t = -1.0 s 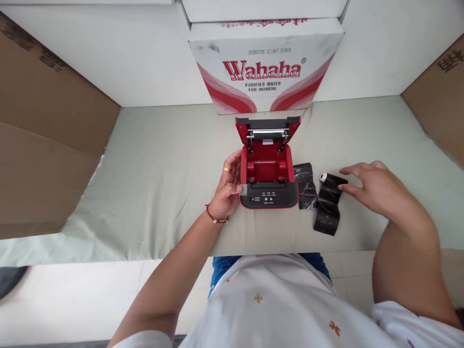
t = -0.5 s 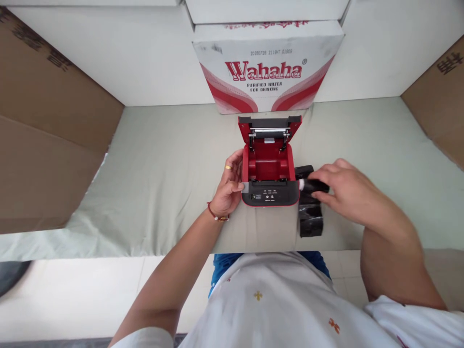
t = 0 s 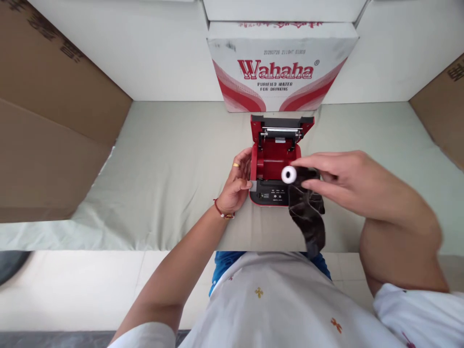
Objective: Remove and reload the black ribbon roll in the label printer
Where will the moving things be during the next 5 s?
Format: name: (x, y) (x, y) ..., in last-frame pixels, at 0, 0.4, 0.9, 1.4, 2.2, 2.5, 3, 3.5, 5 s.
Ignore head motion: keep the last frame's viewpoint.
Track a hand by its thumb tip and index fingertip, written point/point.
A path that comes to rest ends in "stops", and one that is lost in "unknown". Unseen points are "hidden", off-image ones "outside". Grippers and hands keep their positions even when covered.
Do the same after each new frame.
black ribbon roll: (303, 184) (272, 160) (270, 166) (274, 166) stops
black ribbon roll: (310, 171) (310, 171) (310, 171) (310, 171) (310, 171) (310, 171) (310, 171) (310, 171) (312, 180)
left hand: (252, 184)/(251, 150) (253, 186)/(252, 150) (252, 184)/(250, 152) (276, 216)/(294, 209) (274, 212)/(289, 210) (275, 211)/(292, 208) (253, 185)/(240, 149) (254, 187)/(240, 149) (252, 184)/(248, 153)
right hand: (306, 178)/(287, 170) (279, 160)/(274, 160) (279, 174)/(267, 169) (302, 204)/(279, 200) (306, 186)/(286, 192) (304, 186)/(294, 193) (295, 208)/(282, 201) (295, 200)/(281, 196) (320, 173)/(311, 165)

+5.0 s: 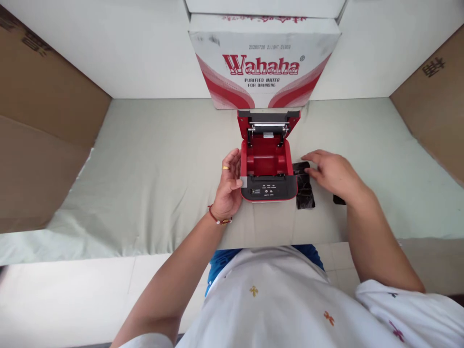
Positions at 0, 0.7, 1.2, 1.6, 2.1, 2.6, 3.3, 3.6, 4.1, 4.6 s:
black ribbon roll: (339, 198) (339, 198) (339, 198) (339, 198) (339, 198) (339, 198) (339, 198) (339, 198) (339, 198) (335, 187)
black ribbon roll: (303, 176) (272, 167) (264, 158) (263, 162) hidden hidden hidden hidden (260, 164) (266, 162)
left hand: (242, 182)/(238, 151) (260, 206)/(246, 174) (270, 209)/(277, 198) (269, 202)/(279, 191) (274, 204)/(287, 199) (276, 203)/(288, 200) (246, 181)/(229, 145) (246, 183)/(227, 144) (247, 183)/(237, 153) (243, 176)/(240, 154)
right hand: (309, 168)/(301, 161) (280, 164)/(273, 157) (274, 157)/(268, 156) (278, 123)/(267, 103) (294, 175)/(274, 170) (291, 175)/(282, 179) (293, 201)/(271, 192) (292, 197)/(273, 194) (272, 164)/(267, 163) (277, 166)/(271, 159)

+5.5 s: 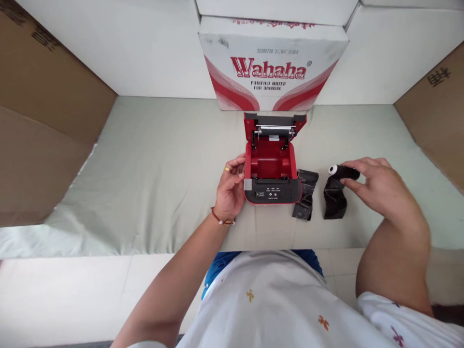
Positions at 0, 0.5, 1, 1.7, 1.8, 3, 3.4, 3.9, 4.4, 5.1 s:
black ribbon roll: (342, 177) (320, 180) (273, 162) (267, 164) (267, 165) hidden hidden hidden (264, 166) (275, 170)
left hand: (244, 174)/(241, 161) (243, 175)/(241, 161) (244, 174)/(241, 162) (242, 181)/(242, 167) (249, 191)/(248, 171) (279, 220)/(299, 208) (263, 212)/(259, 189) (250, 183)/(240, 138) (249, 187)/(241, 140) (249, 185)/(249, 145)
right hand: (340, 176)/(333, 168) (322, 182)/(317, 169) (277, 162)/(273, 155) (273, 160)/(262, 154) (276, 162)/(264, 158) (296, 184)/(276, 178) (300, 182)/(277, 176) (298, 213)/(273, 200) (278, 169)/(269, 165) (283, 171)/(275, 162)

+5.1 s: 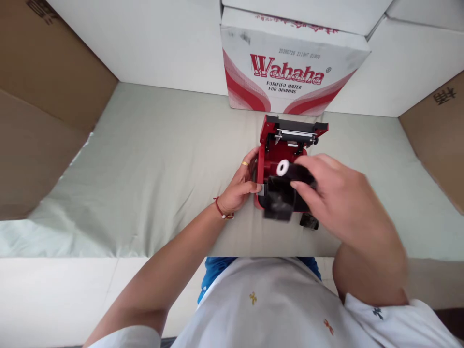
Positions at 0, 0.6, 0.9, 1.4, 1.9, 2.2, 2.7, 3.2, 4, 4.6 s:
black ribbon roll: (292, 176) (341, 197) (348, 191) stops
black ribbon roll: (309, 220) (309, 220) (333, 204) (284, 166) (280, 168) (281, 172) (281, 172) (281, 172) (281, 172) (275, 170)
left hand: (262, 189)/(263, 148) (262, 189)/(263, 148) (262, 189)/(263, 147) (262, 189)/(262, 148) (276, 215)/(294, 200) (278, 217)/(299, 209) (280, 215)/(303, 214) (268, 210)/(285, 196) (264, 189)/(254, 140) (263, 191)/(255, 142)
right hand: (301, 179)/(292, 168) (327, 184)/(320, 176) (334, 207)/(322, 198) (289, 169)/(281, 158) (289, 160)/(279, 159) (300, 137)/(286, 114) (311, 191)/(291, 189) (303, 187)/(289, 184) (309, 208)/(296, 206) (285, 170)/(279, 173)

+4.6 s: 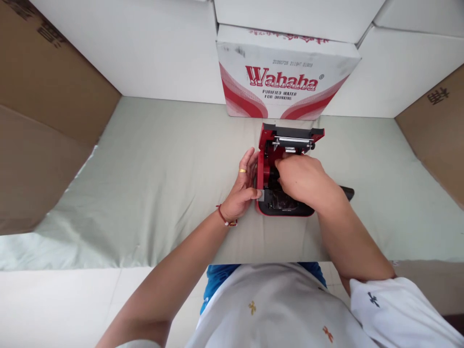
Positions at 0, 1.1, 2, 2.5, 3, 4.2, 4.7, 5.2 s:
black ribbon roll: (347, 193) (343, 198) (313, 190) (277, 171) (280, 176) hidden hidden hidden
black ribbon roll: (274, 175) (309, 225) stops
left hand: (263, 197)/(253, 149) (261, 195)/(258, 153) (261, 194)/(259, 153) (261, 195)/(259, 153) (259, 187)/(256, 160) (277, 222)/(297, 221) (262, 200)/(252, 163) (260, 199)/(247, 149)
right hand: (284, 175)/(278, 178) (343, 195)/(338, 189) (315, 193)/(299, 182) (289, 174)/(280, 169) (299, 224)/(285, 215) (308, 197)/(294, 198) (303, 193)/(287, 194) (306, 225)/(284, 218)

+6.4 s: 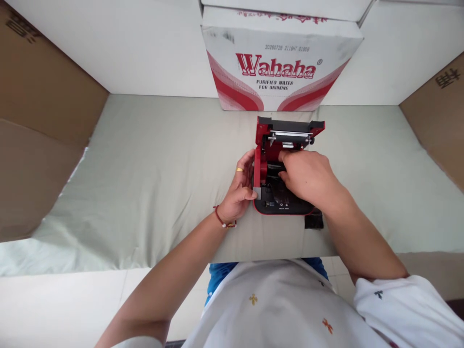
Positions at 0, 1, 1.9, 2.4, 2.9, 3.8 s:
black ribbon roll: (276, 170) (356, 180) (353, 186) (350, 190) (350, 190) hidden
black ribbon roll: (314, 220) (314, 220) (346, 186) (280, 169) (277, 172) hidden
left hand: (258, 197)/(255, 151) (257, 196)/(256, 152) (258, 196)/(256, 151) (259, 197)/(257, 152) (277, 222)/(285, 196) (283, 222)/(304, 217)
right hand: (287, 172)/(282, 167) (353, 181)/(353, 172) (353, 182)/(344, 168) (291, 164)/(282, 159) (337, 129)/(331, 112) (310, 193)/(299, 199)

